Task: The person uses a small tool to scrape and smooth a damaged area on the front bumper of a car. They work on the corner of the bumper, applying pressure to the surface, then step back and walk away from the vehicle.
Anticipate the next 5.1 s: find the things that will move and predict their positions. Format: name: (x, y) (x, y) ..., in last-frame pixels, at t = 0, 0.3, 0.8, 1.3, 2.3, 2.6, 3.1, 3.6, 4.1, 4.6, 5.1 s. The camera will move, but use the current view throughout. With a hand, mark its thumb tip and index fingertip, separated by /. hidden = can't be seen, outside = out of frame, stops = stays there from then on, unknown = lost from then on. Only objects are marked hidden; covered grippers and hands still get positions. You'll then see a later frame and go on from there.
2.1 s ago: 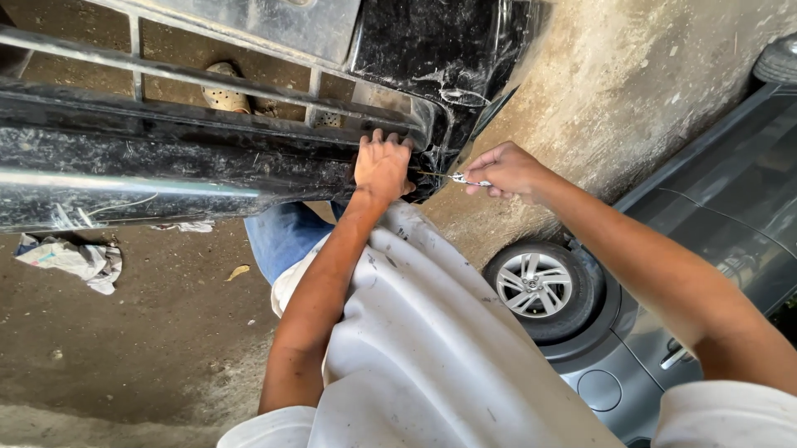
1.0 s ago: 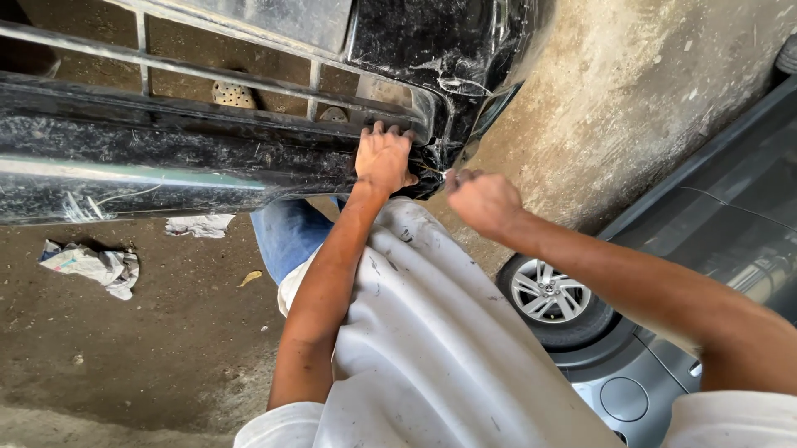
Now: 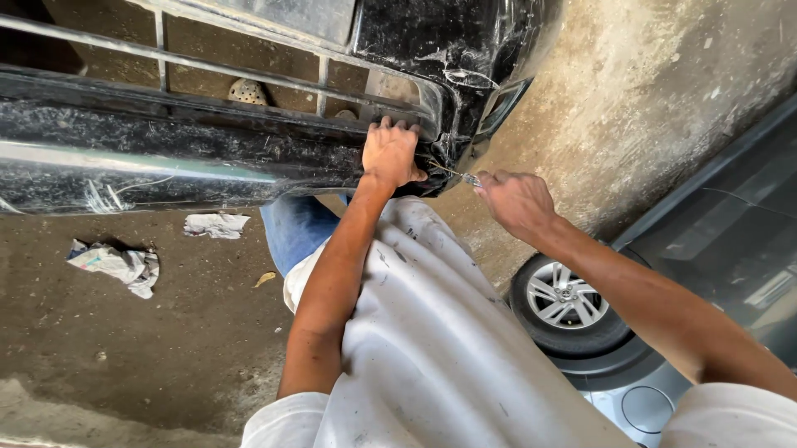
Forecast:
small silver pliers: (474, 182) (493, 197) (498, 200) (488, 217) (494, 215) (484, 203) (488, 202) (469, 194) (472, 179) (466, 190) (486, 191)
scratched black car bumper: (276, 100) (282, 94) (284, 96) (275, 100) (283, 95) (288, 98) (291, 98) (296, 95) (292, 95) (289, 98) (279, 102)
left hand: (420, 179)/(413, 136) (423, 180)/(415, 133) (426, 161)/(405, 140) (426, 164)/(414, 134) (418, 167)/(413, 149) (425, 181)/(417, 143) (429, 180)/(414, 136) stops
right hand: (478, 192)/(484, 183) (484, 183)/(477, 193) (457, 181)/(453, 181) (447, 180)/(442, 187) (471, 198)/(465, 182) (483, 209)/(476, 183) (485, 202)/(479, 183) (479, 203)/(470, 179) (479, 185)/(471, 181) (471, 195)/(469, 196) (502, 198)/(476, 178)

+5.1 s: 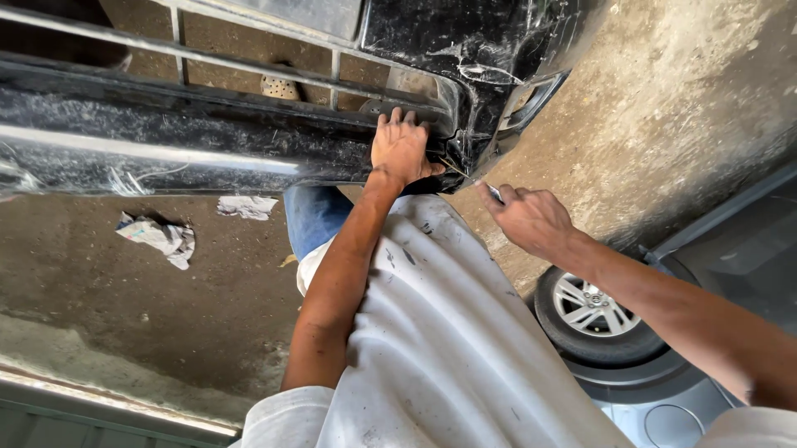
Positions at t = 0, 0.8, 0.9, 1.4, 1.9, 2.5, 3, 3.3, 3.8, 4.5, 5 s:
small silver pliers: (492, 192) (486, 181) (483, 179) (492, 191) (486, 186) (479, 180) (476, 175) (476, 181) stops
scratched black car bumper: (286, 95) (292, 101) (292, 99) (287, 94) (290, 99) (294, 100) (294, 101) (297, 102) (296, 108) (291, 98) (294, 99)
right hand: (508, 200)/(483, 178) (487, 191)/(494, 184) (484, 188)/(485, 186) (490, 200)/(478, 177) (490, 195)/(476, 170) (485, 183)/(475, 173) (487, 190)/(473, 171) (482, 188)/(473, 176) (482, 184)/(472, 170) (488, 205)/(479, 182) (487, 194)/(481, 170)

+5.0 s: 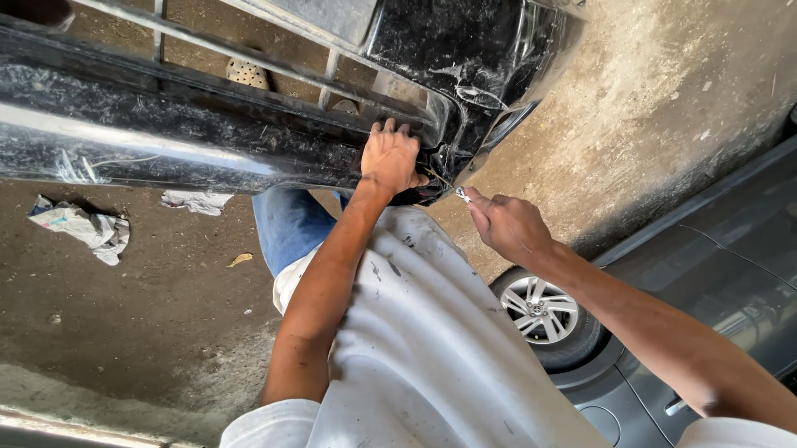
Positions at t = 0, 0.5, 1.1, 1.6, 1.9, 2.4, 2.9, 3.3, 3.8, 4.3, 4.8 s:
small silver pliers: (464, 197) (463, 191) (458, 192) (462, 199) (465, 200) (473, 199) (467, 194) (467, 198) (437, 183) hidden hidden
scratched black car bumper: (280, 92) (280, 90) (278, 87) (277, 90) (280, 92) (277, 93) (282, 89) (283, 92) (267, 93) (234, 82) (154, 31)
left hand: (423, 183)/(408, 153) (423, 181)/(408, 151) (421, 185)/(407, 156) (422, 183)/(409, 155) (422, 183)/(409, 154) (422, 183)/(410, 154) (423, 182)/(409, 153) (422, 183)/(409, 151) (422, 181)/(412, 142) (412, 189)/(410, 161) (412, 200)/(408, 149)
right hand: (472, 210)/(467, 187) (470, 195)/(466, 184) (472, 211)/(459, 187) (471, 200)/(462, 193) (466, 206)/(463, 187) (477, 216)/(462, 187) (477, 194)/(468, 192) (468, 210)/(460, 191) (443, 177)/(437, 178) (416, 181)/(424, 175) (419, 179)/(433, 183)

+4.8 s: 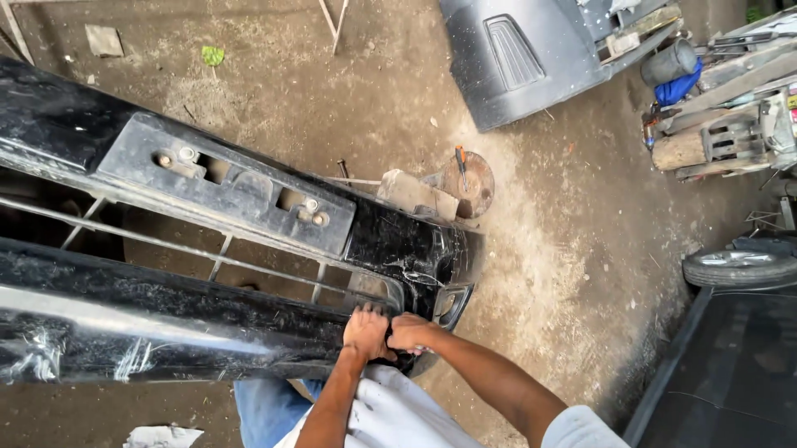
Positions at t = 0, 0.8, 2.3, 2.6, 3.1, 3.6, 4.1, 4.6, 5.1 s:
scratched black car bumper: (218, 255) (252, 254) (317, 240) (312, 246) (288, 261) (287, 267) (297, 272) stops
short piece of thin wire: hidden hidden hidden (453, 203) (388, 353) (371, 385) (401, 337) stops
left hand: (392, 362)/(383, 320) (406, 342)/(384, 309) (406, 315)/(384, 317) (399, 312)/(384, 309) (363, 327)/(372, 327) (371, 395)/(384, 353) (400, 361)/(383, 313) (398, 353)/(387, 314) (400, 351)/(387, 314)
right hand: (396, 344)/(408, 347) (445, 355)/(443, 365) (428, 208)/(426, 201) (456, 228)/(457, 219) (405, 363)/(406, 353) (376, 397)/(377, 386) (407, 340)/(404, 341) (401, 336)/(401, 336) (406, 334)/(409, 332)

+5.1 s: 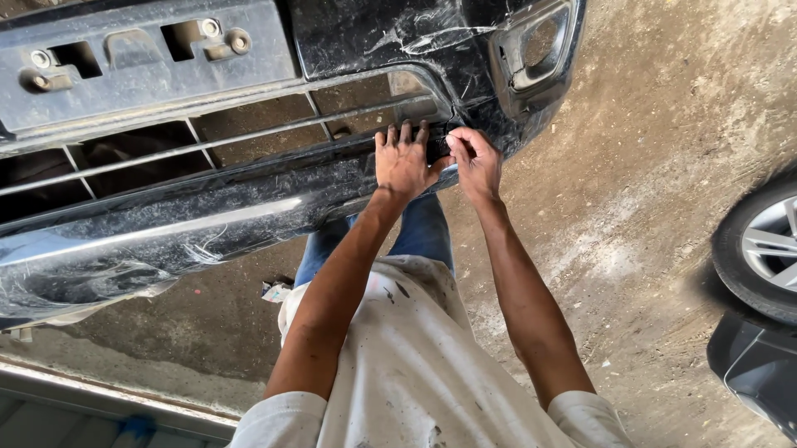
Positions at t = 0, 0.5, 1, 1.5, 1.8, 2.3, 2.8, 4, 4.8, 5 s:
scratched black car bumper: (274, 131) (280, 129) (278, 125) (281, 123) (280, 122) (295, 112) (311, 108) (309, 118) (198, 28) (198, 28)
left hand: (452, 160)/(422, 119) (449, 161)/(423, 118) (454, 156)/(425, 117) (455, 156)/(424, 116) (455, 156)/(425, 116) (460, 163)/(411, 110) (465, 158)/(416, 112) (461, 156)/(415, 117) (473, 286)/(452, 276) (506, 272)/(486, 260)
right hand: (449, 138)/(453, 133) (449, 140)/(451, 134) (449, 140)/(446, 131) (447, 140)/(452, 131) (452, 135)/(451, 131) (475, 135)/(503, 83) (458, 138)/(508, 58) (512, 164)/(517, 132) (564, 276)/(560, 260) (583, 266)/(576, 254)

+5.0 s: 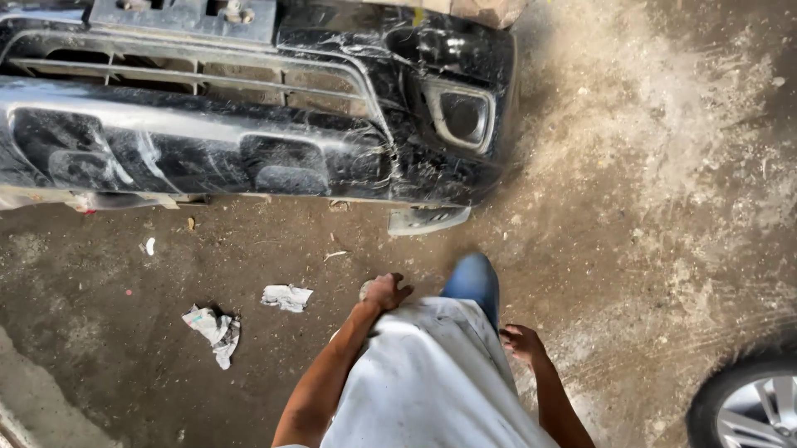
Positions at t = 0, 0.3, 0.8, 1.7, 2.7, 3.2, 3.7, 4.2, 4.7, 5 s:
left hand: (411, 289)/(399, 280) (499, 236)/(484, 229) (505, 223)/(493, 231) outside outside outside outside outside outside outside
right hand: (507, 338)/(503, 326) (582, 277)/(583, 269) (674, 131)/(668, 123) outside outside outside outside outside outside outside

